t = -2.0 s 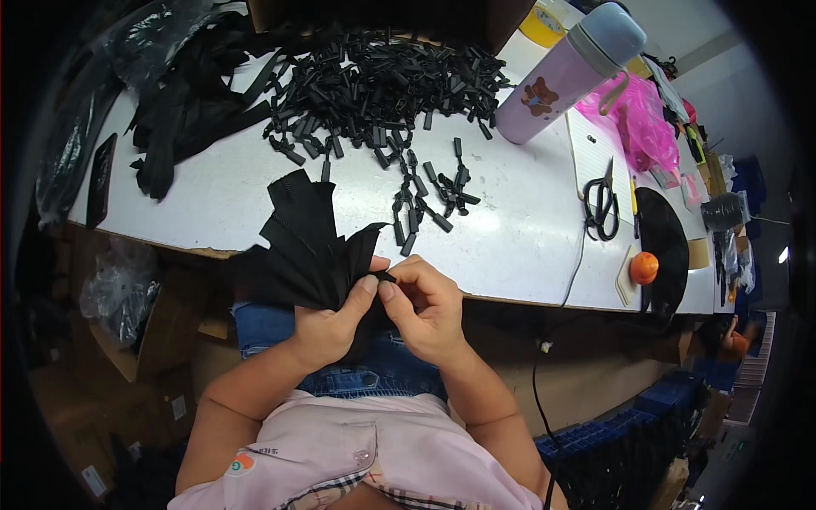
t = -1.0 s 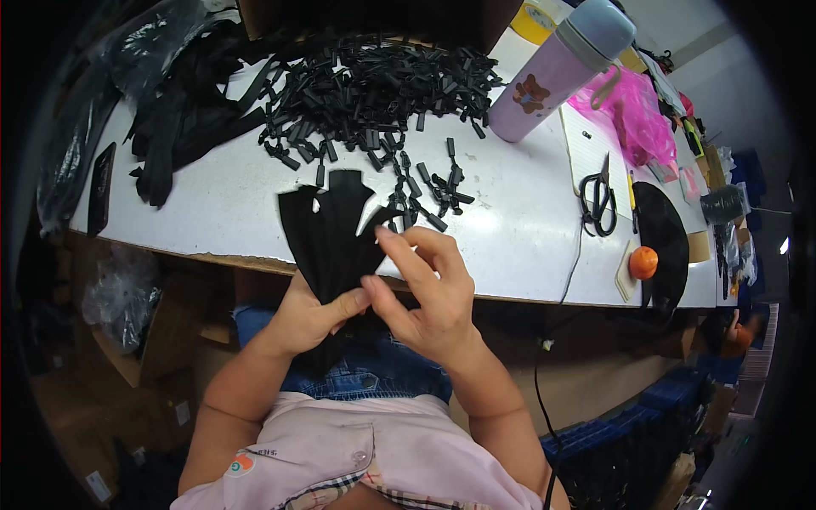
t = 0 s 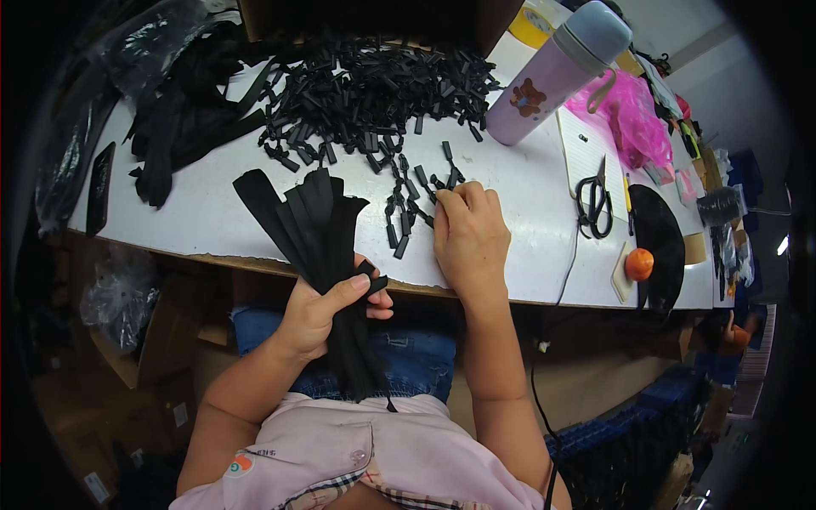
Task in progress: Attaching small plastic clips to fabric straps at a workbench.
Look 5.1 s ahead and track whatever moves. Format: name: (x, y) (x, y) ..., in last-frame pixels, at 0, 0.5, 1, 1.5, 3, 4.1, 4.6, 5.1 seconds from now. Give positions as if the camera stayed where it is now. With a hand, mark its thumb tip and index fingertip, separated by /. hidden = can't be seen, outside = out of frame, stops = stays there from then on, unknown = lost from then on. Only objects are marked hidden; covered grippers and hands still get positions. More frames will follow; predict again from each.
bundle of black fabric straps: (321, 249) (321, 255) (352, 257) (301, 252) (309, 254) (302, 244) (321, 250) (318, 251)
black plastic clip: (425, 181) (386, 274) (380, 267) (375, 262) hidden hidden hidden hidden
black plastic clip: (448, 205) (448, 205) (448, 205) (448, 205) (448, 205) (448, 205) (450, 206) (381, 265)
left hand: (362, 275)/(368, 269) (374, 284)/(371, 270) (376, 290)/(379, 274) (365, 284)/(363, 260) (360, 285)/(361, 280) (365, 287)/(358, 270) (365, 277)/(368, 269) (374, 282)/(372, 268)
right hand: (443, 208)/(444, 193) (402, 279)/(402, 269) (404, 282)/(391, 272) (382, 281)/(384, 274) (372, 300)/(383, 297) (380, 289)/(378, 286) (451, 223)/(456, 209) (400, 280)/(401, 270)

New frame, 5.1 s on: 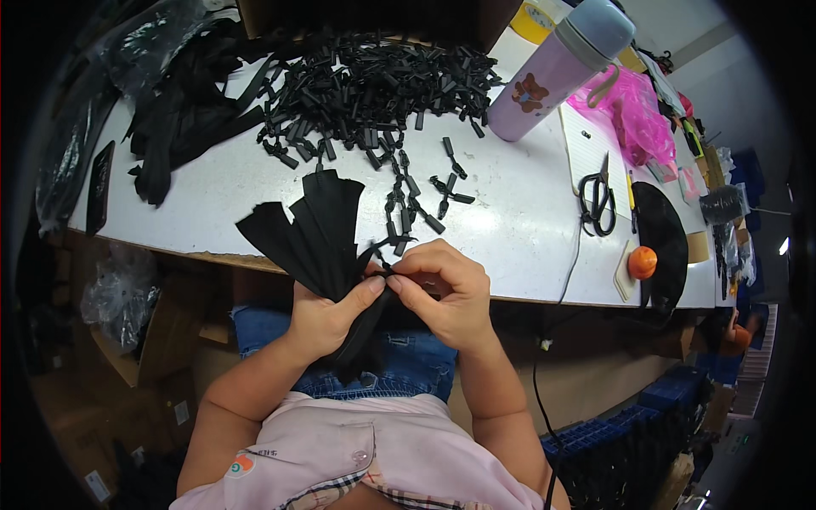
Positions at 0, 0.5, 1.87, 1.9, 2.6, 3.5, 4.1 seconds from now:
bundle of black fabric straps: (319, 249) (306, 246) (312, 245) (315, 247) (321, 245) (312, 279) (197, 210)
black plastic clip: (383, 263) (376, 262) (382, 280) (382, 280) hidden hidden hidden
left hand: (376, 280)/(373, 266) (368, 278)/(362, 256) (367, 280)/(367, 269) (367, 281)/(365, 269) (360, 286)/(371, 280) (367, 293)/(365, 283) (246, 225)/(250, 220)
right hand: (402, 278)/(403, 268) (388, 284)/(390, 276) (385, 289)/(389, 281) (384, 287)/(389, 279) (420, 269)/(416, 269) (389, 286)/(382, 291) (374, 297)/(374, 274)

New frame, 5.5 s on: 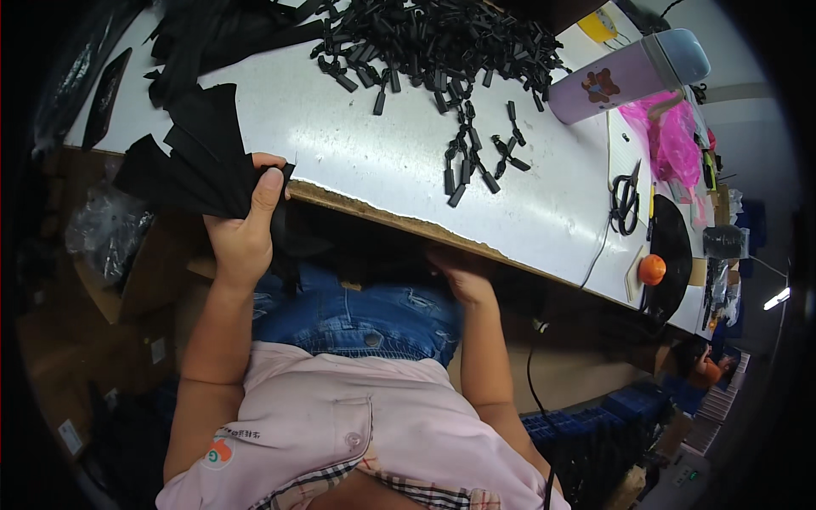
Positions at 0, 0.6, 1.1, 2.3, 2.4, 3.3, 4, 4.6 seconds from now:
bundle of black fabric straps: (207, 166) (199, 167) (176, 146) (174, 144) (177, 145) (371, 254) (327, 194) (348, 199)
black plastic clip: (487, 178) (487, 178) (487, 178) (487, 178) (487, 178) (487, 178) (487, 178) (421, 213)
single black fabric strap: hidden (421, 275) (372, 266) (385, 264) (381, 259) (403, 249) hidden hidden
left hand: (271, 171)/(274, 165) (265, 169)/(270, 164) (233, 144)/(238, 140) (234, 145)/(240, 142) (242, 153)/(247, 149) (405, 264)/(397, 250) (393, 240)/(391, 232) (403, 240)/(405, 228)
right hand: (430, 254)/(431, 241) (451, 282)/(448, 266) (367, 272)/(363, 261) (389, 261)/(386, 245) (391, 271)/(386, 251) (418, 251)/(419, 238) (447, 187)/(457, 190) (434, 243)/(440, 228)

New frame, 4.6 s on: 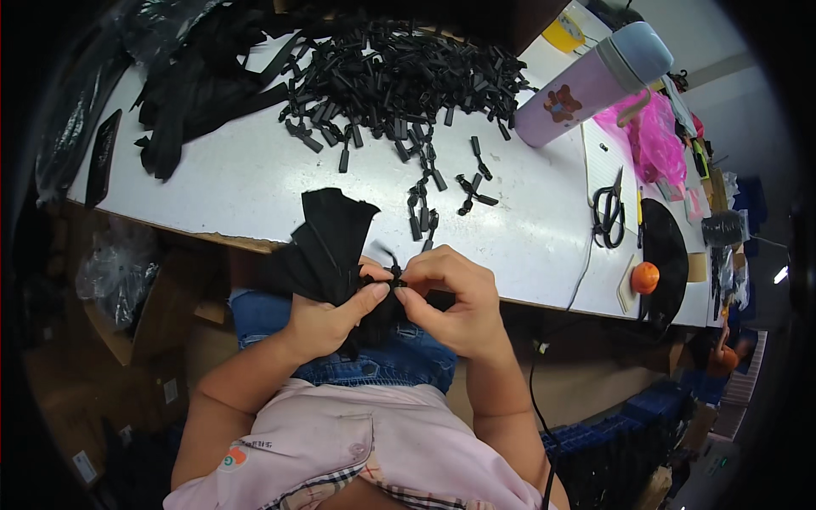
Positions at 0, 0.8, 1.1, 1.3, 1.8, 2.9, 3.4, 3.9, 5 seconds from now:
bundle of black fabric straps: (326, 255) (312, 266) (322, 256) (318, 256) (317, 249) (303, 260) (340, 248) (324, 237) (343, 243)
black plastic clip: (393, 264) (392, 270) (388, 297) (387, 278) hidden hidden hidden hidden hidden
black plastic clip: (428, 240) (428, 240) (428, 240) (428, 240) (428, 240) (428, 240) (428, 240) (427, 248) (403, 267)
left hand: (380, 290)/(382, 278) (380, 297)/(380, 278) (378, 300)/(385, 286) (380, 296)/(387, 282) (377, 300)/(382, 288) (364, 293)/(362, 247) (382, 295)/(388, 284) (381, 280)/(376, 270) (389, 277)/(388, 267)
right hand: (408, 290)/(411, 277) (395, 297)/(398, 291) (398, 302)/(400, 300) (395, 295)/(396, 292) (393, 306)/(395, 297) (386, 307)/(390, 296) (397, 298)/(401, 290) (434, 220)/(442, 207) (420, 275)/(410, 253)

